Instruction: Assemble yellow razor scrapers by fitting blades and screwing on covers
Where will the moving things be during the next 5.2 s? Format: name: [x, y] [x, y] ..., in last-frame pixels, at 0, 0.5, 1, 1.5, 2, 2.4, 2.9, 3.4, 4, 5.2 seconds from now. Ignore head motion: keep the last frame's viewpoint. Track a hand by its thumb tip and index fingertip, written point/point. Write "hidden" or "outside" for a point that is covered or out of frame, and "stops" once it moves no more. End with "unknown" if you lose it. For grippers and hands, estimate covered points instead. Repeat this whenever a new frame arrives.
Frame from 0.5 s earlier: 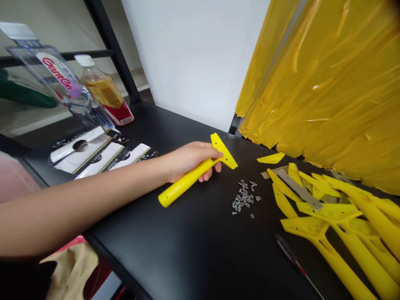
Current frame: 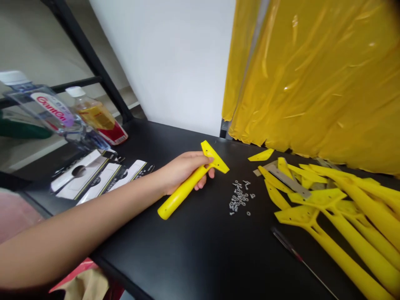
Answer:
yellow scraper handle: [191, 183] [193, 184] [193, 184] [191, 187] [193, 200] [195, 220] [201, 234] [193, 230] [195, 233] [194, 228]
steel razor blade: [288, 180] [288, 180] [281, 172] [298, 169] [236, 207] [244, 221] [244, 227] [241, 214] [247, 204] [237, 202]
yellow scraper handle: [329, 246] [329, 246] [376, 267] outside stops
left hand: [217, 160]/[215, 168] [220, 159]/[216, 173] [221, 161]/[217, 177] [223, 162]/[219, 177] [231, 174]/[228, 187] [245, 209]/[238, 211] [250, 224]/[239, 240] [246, 213]/[238, 228] [245, 214]/[250, 218] [243, 201]/[237, 217]

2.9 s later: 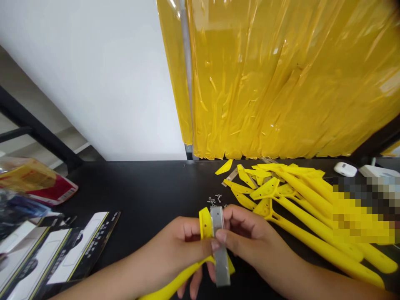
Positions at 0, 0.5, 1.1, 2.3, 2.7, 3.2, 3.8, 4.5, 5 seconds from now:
yellow scraper handle: [184, 275] [175, 275] [178, 276] [177, 270] [176, 271] [174, 273] [174, 273] [178, 284] [181, 283]
steel razor blade: [220, 246] [216, 234] [220, 222] [211, 223] [211, 224] [211, 224] [212, 223] [218, 238] [218, 239]
yellow blade cover plate: [238, 187] [238, 187] [238, 187] [238, 187] [238, 187] [241, 189] [234, 214] [231, 219] [222, 233]
left hand: [225, 241]/[222, 261] [220, 231]/[219, 249] [219, 233]/[226, 234] [215, 221]/[216, 238] [216, 221]/[217, 239] [215, 221]/[217, 237] [213, 222]/[216, 238] [222, 234]/[227, 250] [222, 231]/[228, 248]
right hand: [214, 236]/[221, 241] [216, 234]/[220, 228] [223, 225]/[214, 213] [242, 195]/[235, 183] [245, 198]/[234, 189] [248, 190]/[247, 195] [242, 200]/[247, 217] [230, 213]/[227, 211] [217, 228]/[218, 229]

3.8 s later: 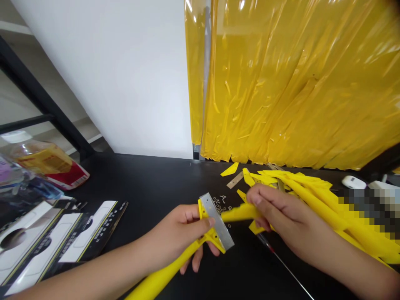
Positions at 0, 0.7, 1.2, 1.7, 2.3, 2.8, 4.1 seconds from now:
yellow scraper handle: [178, 264] [182, 274] [186, 274] [202, 277] [206, 275] [206, 274] [204, 271]
steel razor blade: [217, 221] [224, 236] [224, 237] [224, 228] [221, 218] [222, 215] [228, 218]
yellow blade cover plate: [241, 213] [236, 218] [227, 231] [224, 228] [219, 227] [216, 225] [224, 227]
left hand: [218, 220]/[220, 236] [228, 232]/[231, 248] [228, 228]/[232, 246] [235, 254]/[238, 248] [234, 250]/[238, 245] [232, 243]/[234, 239] [219, 218]/[229, 237]
right hand: [249, 201]/[253, 218] [237, 212]/[233, 210] [223, 225]/[223, 227] [224, 223]/[219, 215] [225, 225]/[218, 219] [224, 226]/[217, 212] [229, 218]/[224, 220]

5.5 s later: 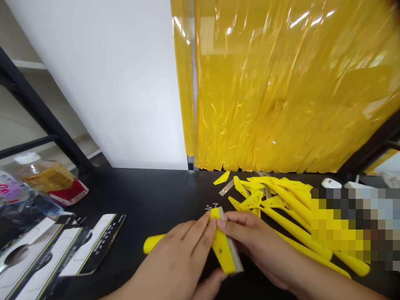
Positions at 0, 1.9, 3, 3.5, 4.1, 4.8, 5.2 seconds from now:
yellow scraper handle: [181, 242] [197, 244] [190, 243] [192, 244] [194, 245] [195, 248] [195, 253]
steel razor blade: [232, 243] [205, 210] [196, 206] [197, 207] [198, 207] [200, 208] [201, 210]
yellow blade cover plate: [222, 245] [203, 220] [196, 215] [197, 215] [198, 217] [200, 218] [201, 219]
right hand: [218, 221]/[215, 236] [219, 217]/[221, 225] [224, 234]/[218, 236] [217, 216]/[220, 224] [224, 215]/[216, 225] [222, 219]/[216, 222] [219, 219]/[219, 211]

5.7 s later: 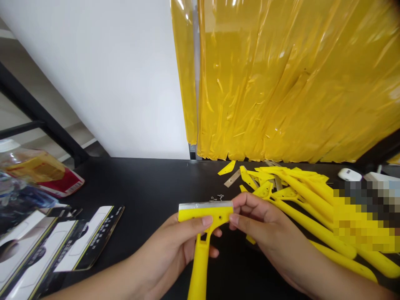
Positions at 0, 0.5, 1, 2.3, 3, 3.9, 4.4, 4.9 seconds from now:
yellow scraper handle: [200, 267] [194, 271] [179, 273] [179, 286] [179, 283] [184, 269] [183, 272] [181, 277]
red and black screwdriver: hidden hidden hidden hidden hidden [258, 226] [255, 240] [257, 241]
left hand: [213, 218]/[221, 207] [213, 217]/[220, 222] [207, 215]/[202, 243] [216, 229]/[210, 250] [213, 227]/[216, 242] [212, 223]/[213, 239] stops
right hand: [228, 216]/[229, 214] [225, 218]/[228, 217] [226, 242]/[217, 244] [231, 245]/[219, 247] [260, 244]/[253, 236] [269, 231]/[254, 221] [283, 249]/[263, 242] [282, 256]/[261, 247]

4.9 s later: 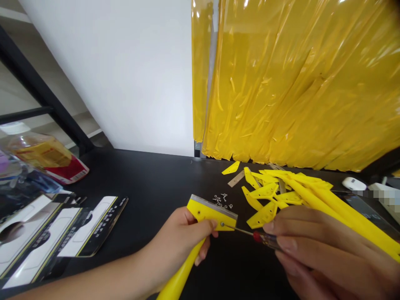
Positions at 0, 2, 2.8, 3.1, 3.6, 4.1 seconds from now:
yellow scraper handle: [184, 270] [183, 270] [179, 277] [186, 267] [183, 273] [182, 272]
red and black screwdriver: [265, 239] [256, 226] [254, 222] [250, 221] [248, 227] [251, 224]
right hand: [289, 256]/[271, 245] [254, 232]/[252, 240] [266, 235]/[241, 222] [261, 223]/[244, 225] [259, 229]/[248, 238] [255, 228]/[248, 232]

